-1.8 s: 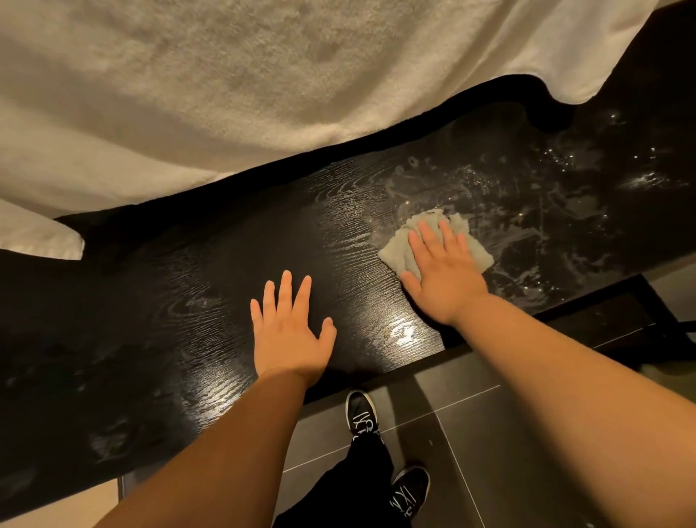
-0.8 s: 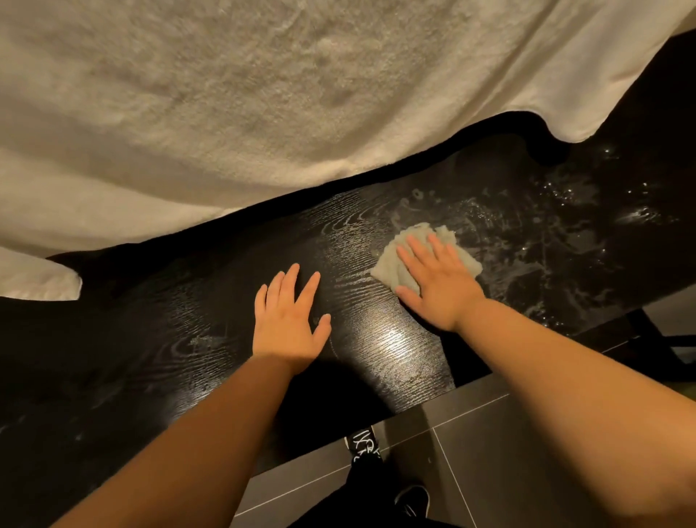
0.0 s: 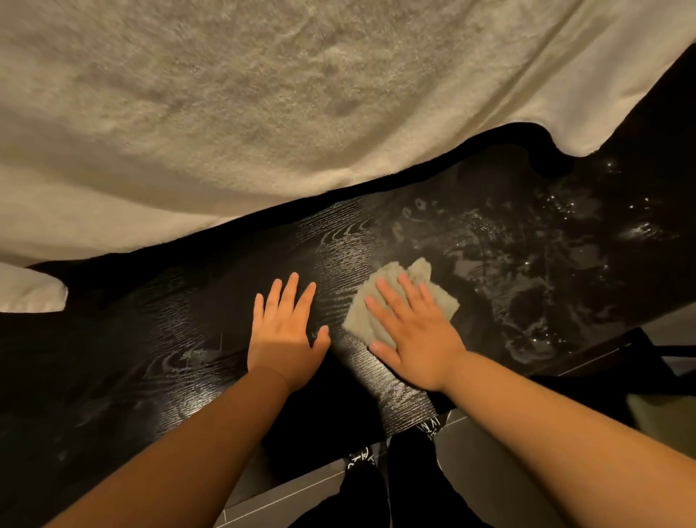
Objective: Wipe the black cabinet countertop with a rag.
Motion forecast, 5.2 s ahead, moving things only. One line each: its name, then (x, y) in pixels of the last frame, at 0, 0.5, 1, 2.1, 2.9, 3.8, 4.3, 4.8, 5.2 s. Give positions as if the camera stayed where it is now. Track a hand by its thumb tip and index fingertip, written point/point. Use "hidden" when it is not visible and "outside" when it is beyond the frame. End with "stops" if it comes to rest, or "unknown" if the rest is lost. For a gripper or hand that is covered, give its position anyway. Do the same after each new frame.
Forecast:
light gray rag: (399, 305) (394, 283) (394, 259) (389, 229) (421, 203) (431, 264) (444, 218) (454, 196) (469, 167)
left hand: (325, 324)/(310, 282) (325, 293)/(309, 253) (322, 276)/(300, 242) (321, 275)/(301, 242) (322, 274)/(301, 241) (356, 261)/(330, 233) (392, 240)/(363, 214) stops
right hand: (373, 341)/(373, 298) (368, 313)/(370, 273) (364, 282)/(371, 246) (359, 251)/(369, 218) (390, 219)/(402, 189) (410, 299)/(405, 259) (429, 249)/(419, 217) (436, 222)/(429, 191) (444, 187)/(447, 167)

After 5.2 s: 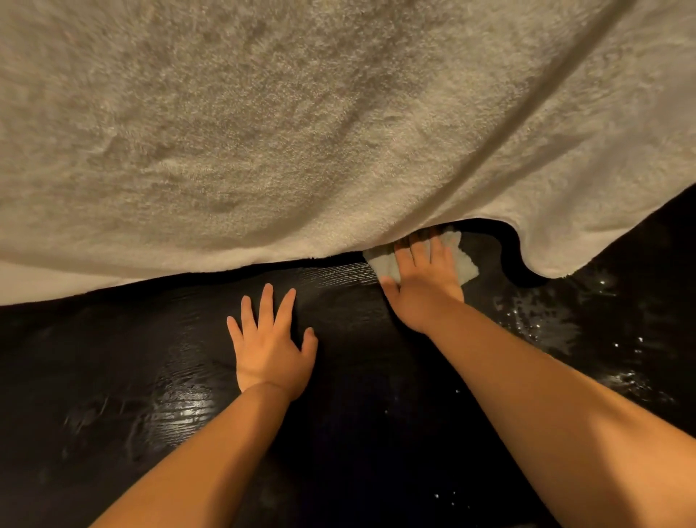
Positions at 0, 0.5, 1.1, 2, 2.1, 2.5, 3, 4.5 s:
light gray rag: (422, 256) (437, 274) (416, 329) (454, 349) (416, 370) (462, 385) (445, 410) (538, 485)
left hand: (308, 328)/(287, 291) (309, 329)/(288, 291) (310, 328)/(289, 292) (310, 331)/(289, 291) (312, 331)/(291, 292) (321, 354)/(314, 313) (323, 409)/(327, 354) (321, 401)/(320, 356)
right hand: (385, 275)/(402, 247) (399, 293)/(415, 257) (378, 357)/(393, 316) (411, 355)/(441, 320) (368, 390)/(394, 347) (417, 389)/(450, 351) (400, 417)/(432, 374) (493, 496)/(522, 445)

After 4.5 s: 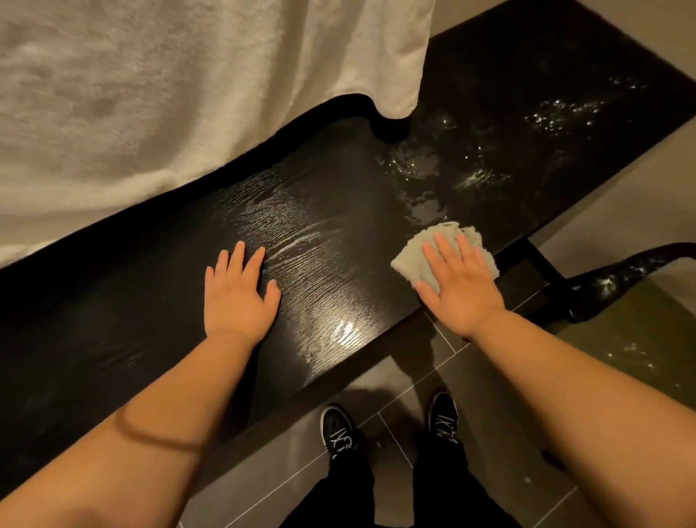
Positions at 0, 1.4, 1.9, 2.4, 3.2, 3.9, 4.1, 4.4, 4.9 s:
light gray rag: (445, 260) (420, 250) (417, 245) (419, 246) (492, 184) (431, 201) (433, 164) (414, 187) (403, 179)
left hand: (271, 280)/(257, 251) (352, 270)/(321, 246) (353, 272)/(321, 250) (352, 272)/(321, 248) (355, 259)/(332, 242) (382, 217)/(351, 196) stops
right hand: (420, 281)/(429, 245) (417, 282)/(395, 251) (410, 286)/(391, 252) (416, 284)/(396, 251) (467, 202)/(467, 170) (418, 238)/(399, 208) (417, 187)/(406, 159) (404, 220)/(384, 196) (392, 209)/(373, 187)

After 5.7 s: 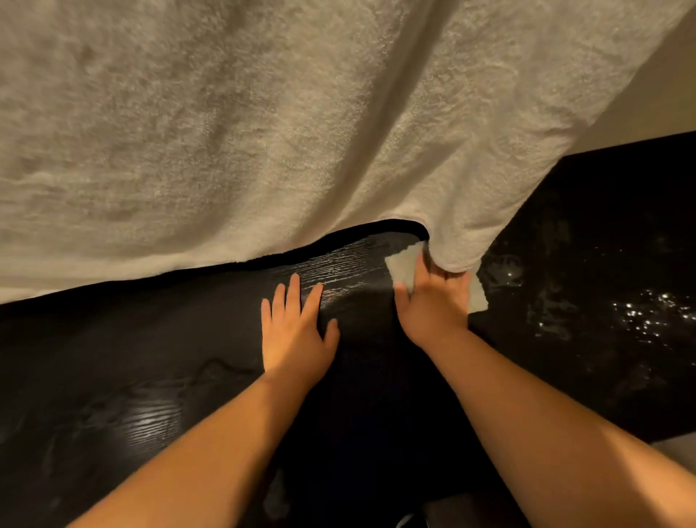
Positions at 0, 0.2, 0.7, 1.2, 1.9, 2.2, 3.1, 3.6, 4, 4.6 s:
light gray rag: (436, 279) (388, 291) (391, 283) (440, 301) (534, 262) (499, 295) (523, 327) (526, 372) (559, 374) (529, 415)
left hand: (333, 323)/(317, 288) (333, 319)/(315, 283) (333, 317)/(314, 281) (333, 320)/(314, 287) (437, 327)/(411, 290) (438, 326)/(412, 287) (439, 326)/(413, 288) (439, 327)/(413, 292) (443, 395)/(420, 352) (427, 427)/(414, 382)
right hand: (400, 284)/(422, 253) (363, 325)/(365, 283) (367, 312)/(371, 274) (421, 333)/(418, 291) (505, 279)/(509, 245) (482, 336)/(466, 295) (501, 365)/(488, 321) (507, 415)/(490, 366) (534, 404)/(525, 353) (495, 446)/(497, 392)

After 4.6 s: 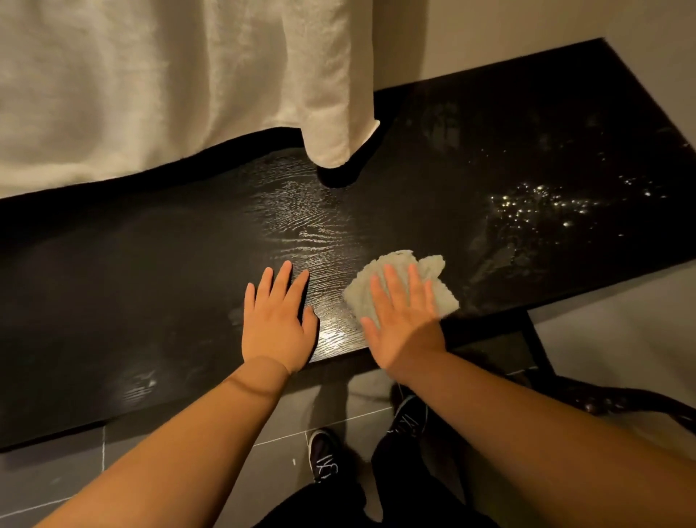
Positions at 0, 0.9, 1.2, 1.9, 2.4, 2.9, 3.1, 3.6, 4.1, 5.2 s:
light gray rag: (400, 291) (504, 280) (481, 286) (560, 244) (560, 228) (539, 212) (485, 236) (482, 237) (507, 241) (518, 214)
left hand: (308, 305)/(303, 273) (378, 280)/(364, 248) (417, 251)/(396, 223) (421, 246)/(398, 218) stops
right hand: (366, 317)/(377, 277) (475, 292)/(491, 254) (460, 316)/(458, 273) (532, 259)/(542, 224) (532, 239)/(541, 208) (511, 224)/(521, 195) (462, 269)/(457, 232) (459, 274)/(452, 236) (485, 269)/(479, 236) (494, 231)/(497, 199)

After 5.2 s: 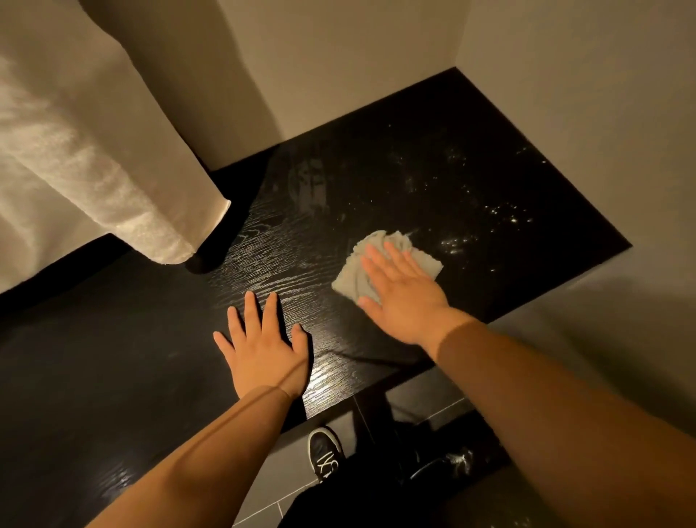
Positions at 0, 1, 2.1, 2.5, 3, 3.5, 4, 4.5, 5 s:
light gray rag: (386, 270) (396, 255) (367, 196) (337, 197) (321, 183) (326, 158) (330, 145) (333, 151) (373, 179)
left hand: (296, 324)/(273, 296) (296, 324)/(271, 294) (290, 260)/(272, 224) (291, 259)/(266, 220) (287, 252)/(257, 216) (278, 245)/(243, 215) (279, 246)/(244, 217) stops
right hand: (363, 295)/(367, 256) (367, 276)/(380, 238) (339, 207)/(353, 178) (311, 216)/(318, 184) (297, 204)/(301, 173) (303, 174)/(308, 147) (304, 158)/(313, 132) (309, 164)/(316, 140) (349, 194)/(360, 172)

